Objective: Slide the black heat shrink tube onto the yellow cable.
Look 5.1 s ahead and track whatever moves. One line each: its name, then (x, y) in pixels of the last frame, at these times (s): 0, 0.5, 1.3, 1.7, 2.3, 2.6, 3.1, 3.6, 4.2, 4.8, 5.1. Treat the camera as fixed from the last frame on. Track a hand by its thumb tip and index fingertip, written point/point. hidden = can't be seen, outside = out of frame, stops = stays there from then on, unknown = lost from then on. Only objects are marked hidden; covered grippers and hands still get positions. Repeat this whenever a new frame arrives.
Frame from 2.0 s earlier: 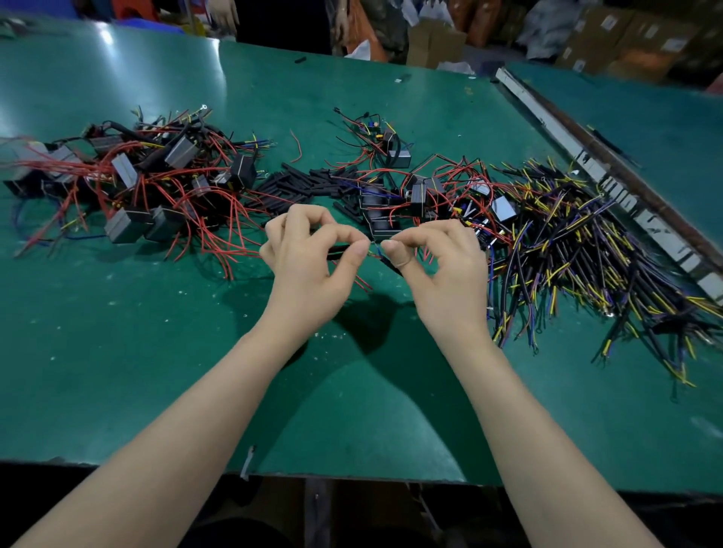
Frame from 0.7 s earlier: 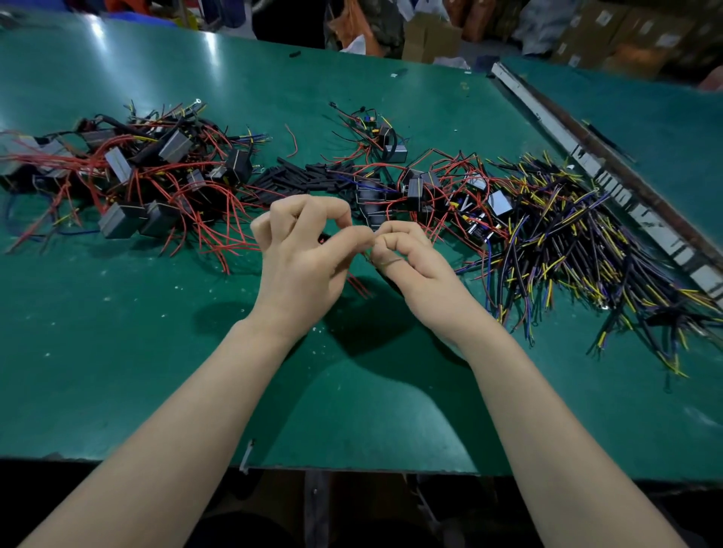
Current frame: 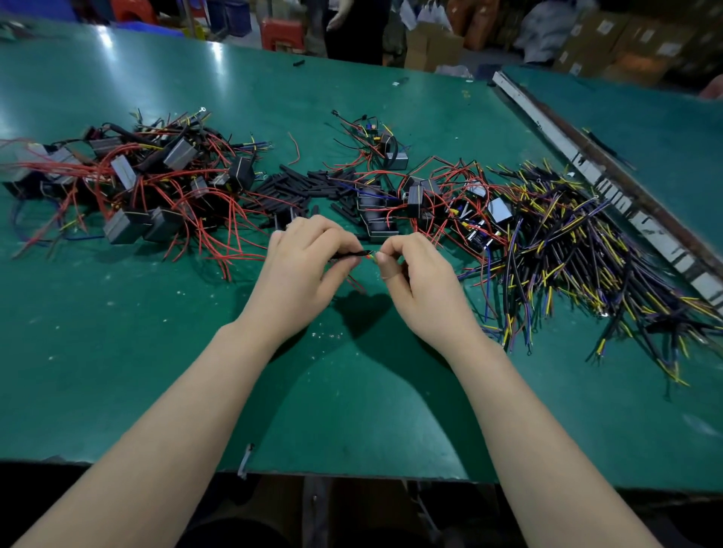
grey box component with red wires: (339, 256) (244, 284) (257, 270) (260, 266) hidden hidden hidden hidden (260, 271) (264, 274) (276, 272)
black cable with yellow and blue wires: (395, 262) (389, 265) (415, 261) (418, 261) (414, 259) (410, 257) (408, 269) (398, 263) (402, 254) (421, 262) (420, 265)
left hand: (353, 256)/(353, 246) (359, 257)/(362, 248) (365, 257)/(360, 250) (366, 260)/(365, 254) (365, 260)/(369, 254) (364, 253)/(368, 250) (350, 246)/(359, 258) (356, 242)/(361, 263) (357, 251)/(362, 256) (370, 258)/(367, 258) (373, 266)/(374, 266)
right hand: (381, 256)/(382, 258) (393, 245)/(395, 283) (387, 247)/(382, 245) (384, 245)/(388, 252) (387, 247)/(386, 247) (387, 245)/(386, 244) (367, 262)/(377, 256) (376, 250)/(373, 249) (389, 248)/(386, 230) (390, 245)/(390, 257) (394, 239)/(387, 233)

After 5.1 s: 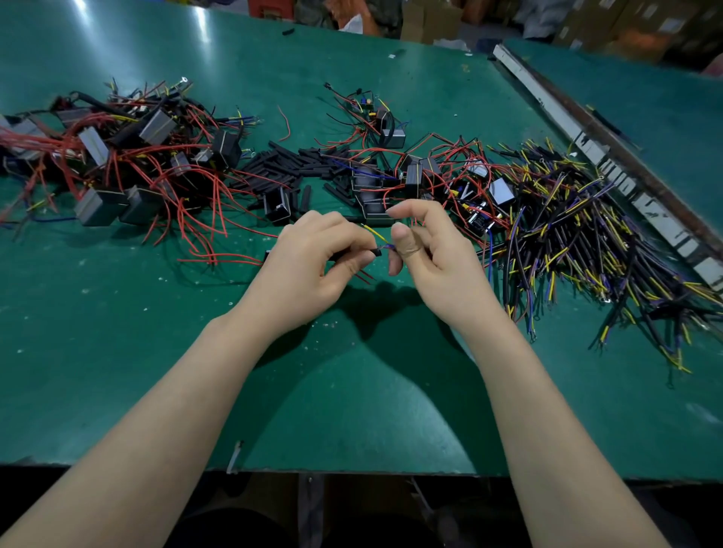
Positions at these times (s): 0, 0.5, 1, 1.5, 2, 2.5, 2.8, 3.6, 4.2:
grey box component with red wires: (265, 258) (257, 254) (254, 252) (256, 255) (254, 256) (253, 257) (254, 256) (253, 266) (249, 264)
left hand: (370, 251)/(371, 251) (359, 242)/(358, 245) (361, 244)/(361, 240) (364, 254)/(367, 251) (362, 247)/(361, 238) (362, 245)/(357, 232) (365, 246)/(358, 231) (365, 244)/(356, 234) (368, 247)/(358, 240)
right hand: (393, 223)/(385, 216) (385, 249)/(381, 239) (385, 252)/(384, 243) (389, 248)/(380, 238) (392, 245)/(382, 234) (388, 244)/(377, 234) (389, 242)/(378, 233) (386, 242)/(377, 233) (379, 246)/(377, 218)

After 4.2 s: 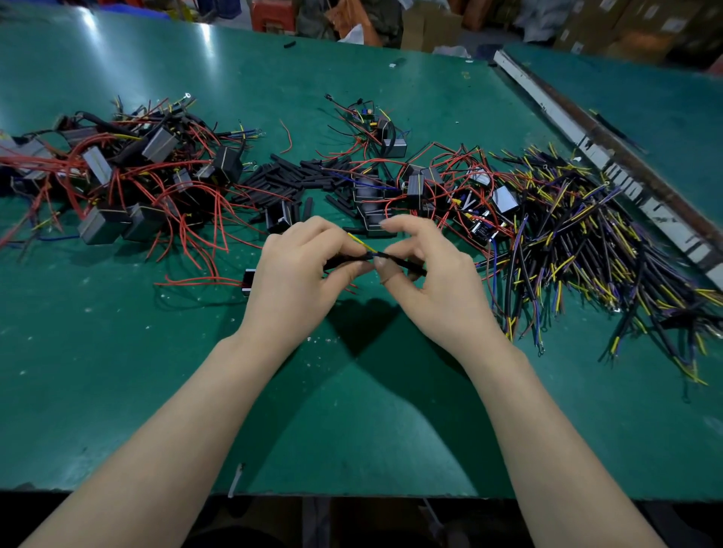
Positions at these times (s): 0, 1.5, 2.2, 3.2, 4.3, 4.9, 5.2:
grey box component with red wires: (249, 280) hidden hidden (248, 258) (297, 257) (258, 174) (150, 140)
black cable with yellow and blue wires: (409, 266) (390, 264) (396, 266) (391, 260) (395, 256) outside outside
black heat shrink tube: hidden (318, 261) (332, 258) (357, 256) (360, 255) (241, 43) (123, 17)
left hand: (369, 261)/(359, 253) (345, 261)/(352, 254) (351, 254)/(359, 252) (354, 255)/(358, 254) (344, 250)/(338, 239) (234, 78)/(254, 106) (124, 17)/(116, 61)
right hand: (380, 259)/(377, 231) (397, 258)/(379, 239) (373, 263)/(366, 247) (375, 254)/(372, 252) (389, 259)/(383, 244) (366, 270)/(366, 237) (358, 284)/(357, 250)

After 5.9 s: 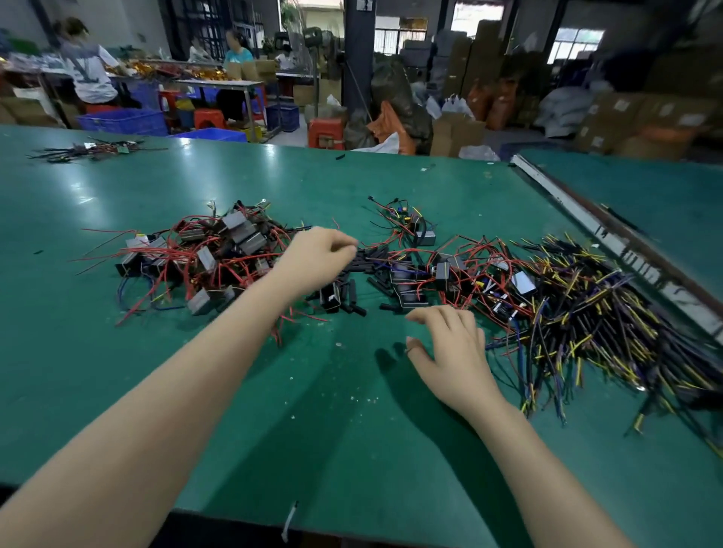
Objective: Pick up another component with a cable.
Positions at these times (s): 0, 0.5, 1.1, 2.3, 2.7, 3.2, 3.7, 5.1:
box component with red, blue and black wires: (497, 289) (497, 289) (507, 306) (395, 305) (381, 317) (392, 368) (387, 376) (375, 377)
left hand: (351, 248)/(358, 243) (417, 299)/(433, 282) (405, 315)/(418, 301) (376, 275)/(390, 269) (374, 284)/(370, 270) (417, 310)/(412, 302) (392, 302)/(397, 296) (374, 290)/(379, 300)
right hand: (410, 335)/(408, 313) (493, 300)/(508, 282) (482, 283)/(494, 292) (469, 253)/(460, 260) (461, 279)/(452, 274) (436, 290)/(425, 287) (418, 293)/(416, 297) (372, 274)/(367, 255)

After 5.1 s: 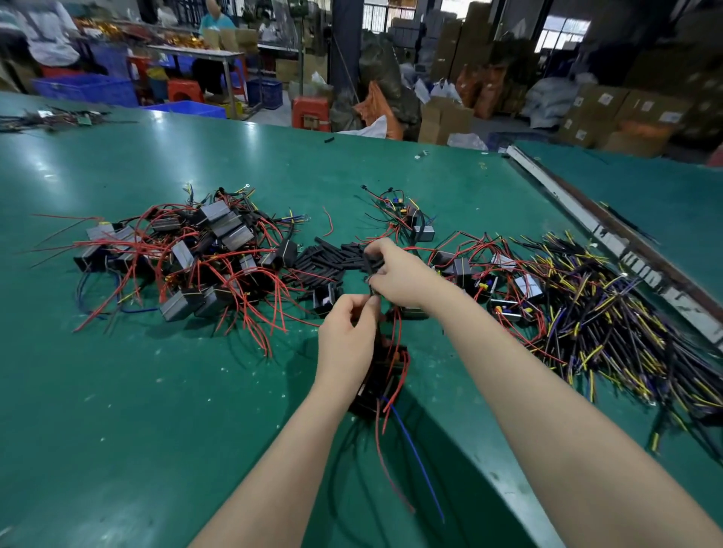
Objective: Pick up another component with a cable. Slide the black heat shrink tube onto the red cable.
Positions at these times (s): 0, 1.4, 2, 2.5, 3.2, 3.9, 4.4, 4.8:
box component with red, blue and black wires: (375, 391) (384, 408) (386, 401) (386, 402) (392, 379) (397, 359) (398, 369) (398, 380)
black heat shrink tube: (372, 264) (438, 286) (443, 291) (433, 288) (433, 292) (422, 297) (411, 301) (425, 317)
left hand: (376, 295)/(380, 307) (415, 323)/(423, 317) (412, 319)/(420, 311) (413, 319)/(422, 322) (416, 331)/(408, 286) (411, 332)/(401, 297) (417, 322)/(417, 317) (417, 343)/(411, 341)
right hand: (371, 276)/(365, 254) (434, 282)/(448, 263) (449, 283)/(454, 273) (435, 281)/(447, 261) (430, 293)/(439, 269) (414, 301)/(435, 266) (414, 292)/(415, 283) (439, 276)/(441, 278)

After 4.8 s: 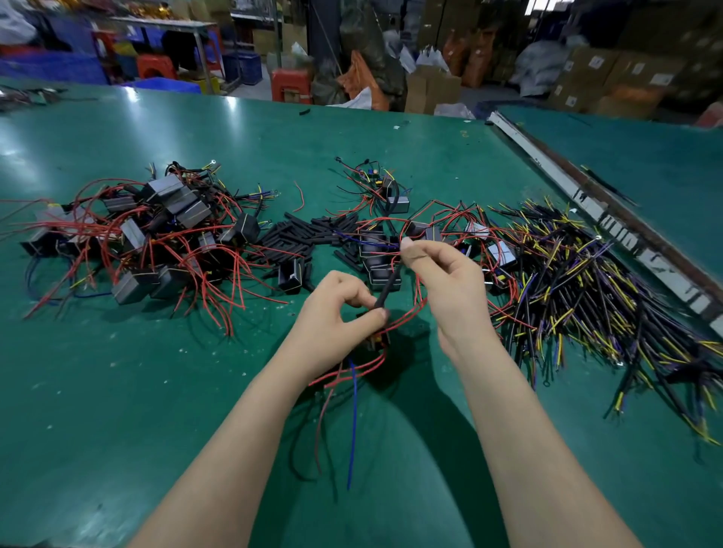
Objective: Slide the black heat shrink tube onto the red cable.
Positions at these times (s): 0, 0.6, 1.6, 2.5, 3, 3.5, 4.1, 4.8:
box component with red, blue and black wires: (361, 353) (343, 346) (337, 378) (339, 371) (350, 365) stops
black heat shrink tube: (387, 287) (344, 281) (342, 300) (340, 296) (356, 298) stops
black heat shrink tube: hidden hidden hidden (375, 206) (440, 242) (433, 260) (427, 258) (414, 278)
left hand: (382, 314)/(374, 312) (357, 277)/(363, 284) (367, 310)/(360, 300) (372, 299)/(365, 286) (391, 308)/(393, 293) (397, 318)/(401, 303) (394, 318)/(397, 305) (392, 310)/(395, 305)
right hand: (401, 243)/(402, 246) (408, 253)/(396, 275) (344, 262)/(336, 258) (388, 229)/(363, 186) (464, 235)/(470, 228) (449, 241)/(447, 227) (449, 241)/(446, 230) (419, 260)/(424, 244)

